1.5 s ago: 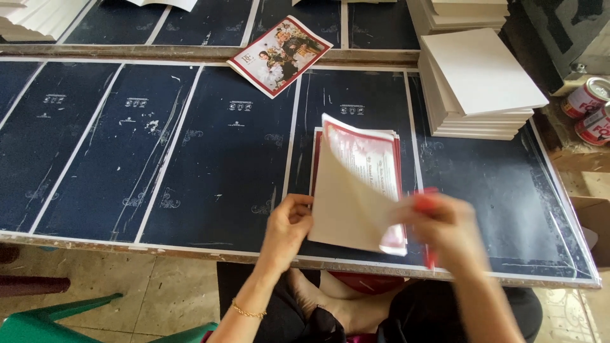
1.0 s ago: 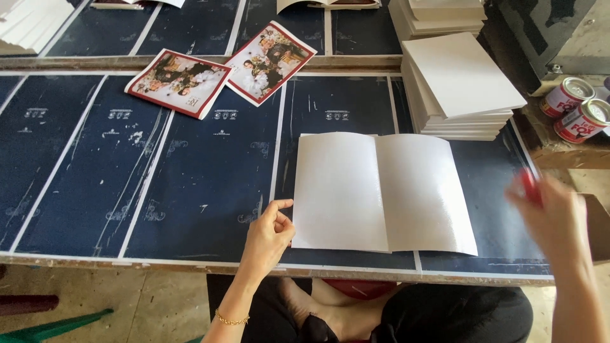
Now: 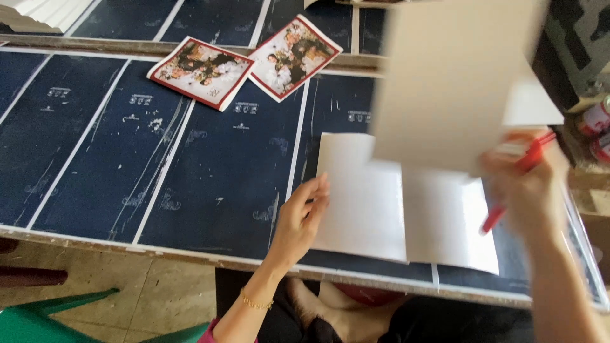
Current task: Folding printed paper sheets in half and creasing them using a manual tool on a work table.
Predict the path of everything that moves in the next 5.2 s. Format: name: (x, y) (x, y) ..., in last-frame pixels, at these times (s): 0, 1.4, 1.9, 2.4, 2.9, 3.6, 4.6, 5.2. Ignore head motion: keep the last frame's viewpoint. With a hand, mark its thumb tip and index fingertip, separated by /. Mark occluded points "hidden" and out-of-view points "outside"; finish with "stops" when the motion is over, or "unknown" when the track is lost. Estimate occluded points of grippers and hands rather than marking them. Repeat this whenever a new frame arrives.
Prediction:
red creasing tool: (519, 179) (450, 236) (460, 253) (451, 259) (401, 236) (397, 222) (402, 153) (422, 169)
red-bordered printed sheet: (402, 210) (409, 199) (409, 199) (415, 191) (360, 186) (361, 189) (364, 191) (365, 192)
white cardboard insert: (457, 81) (359, 193) (359, 196) (363, 192) hidden hidden hidden hidden
left hand: (324, 199)/(326, 177) (323, 229)/(323, 198) (323, 229)/(322, 196) (325, 219)/(326, 188) (314, 203)/(318, 179) (322, 219)/(323, 191) (320, 221)/(322, 196) (319, 223)/(323, 197)
right hand: (488, 159)/(502, 143) (402, 231)/(405, 212) (414, 236)/(411, 224) (436, 257)/(427, 260) (351, 231)/(350, 206) (376, 224)/(374, 207) (378, 144)/(372, 140) (404, 163)/(392, 155)

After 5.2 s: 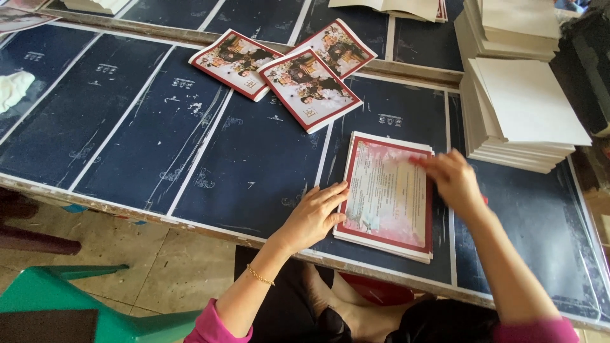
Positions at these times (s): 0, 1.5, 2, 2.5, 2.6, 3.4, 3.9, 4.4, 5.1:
red creasing tool: (448, 178) (425, 244) (365, 229) (550, 290) (554, 266) (588, 125) (585, 128) (546, 164) (461, 244)
red-bordered printed sheet: (389, 195) (381, 179) (353, 48) (330, 68) stops
red-bordered printed sheet: hidden (367, 234) (390, 192) (418, 193) (417, 197) (427, 204) stops
white cardboard insert: (529, 100) (529, 100) (529, 100) (529, 100) (529, 100) (529, 100) (525, 105) (487, 128) (398, 181)
left hand: (344, 219)/(350, 194) (332, 189)/(331, 175) (349, 215)/(348, 207) (325, 213)/(325, 194) (325, 215)/(325, 196) (331, 217)/(337, 211) (327, 204)/(331, 200) (340, 197)/(345, 189) (336, 201)/(345, 190)
right hand: (430, 171)/(419, 163) (388, 228)/(393, 216) (362, 230)/(369, 236) (525, 255)/(520, 272) (536, 260)/(538, 275) (566, 136)/(590, 128) (570, 138)/(588, 135) unknown

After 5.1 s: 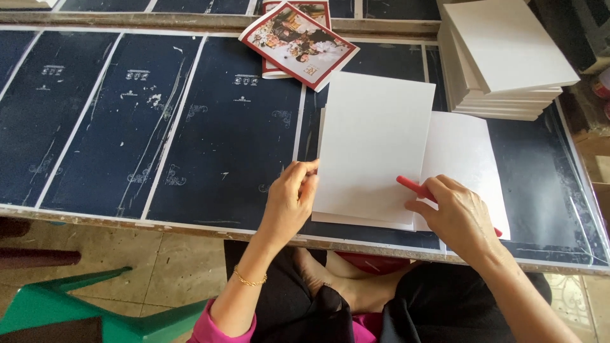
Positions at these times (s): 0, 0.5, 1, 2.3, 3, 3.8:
red creasing tool: (446, 205) (443, 208) (441, 207) (407, 211) (425, 148) (423, 186)
red-bordered printed sheet: (446, 164) (446, 164) (446, 164) (352, 163) (363, 165) (358, 167)
white cardboard insert: (374, 149) (357, 166) (354, 169) hidden hidden hidden
left hand: (311, 178)/(320, 165) (312, 192)/(313, 173) (327, 211)/(325, 175) (319, 198)/(316, 158) (327, 210)/(324, 171) (323, 211)/(322, 172)
right hand: (405, 206)/(422, 199) (404, 208)/(422, 208) (404, 206)/(402, 189) (363, 211)/(367, 184) (394, 136)/(386, 130) (395, 174)/(377, 164)

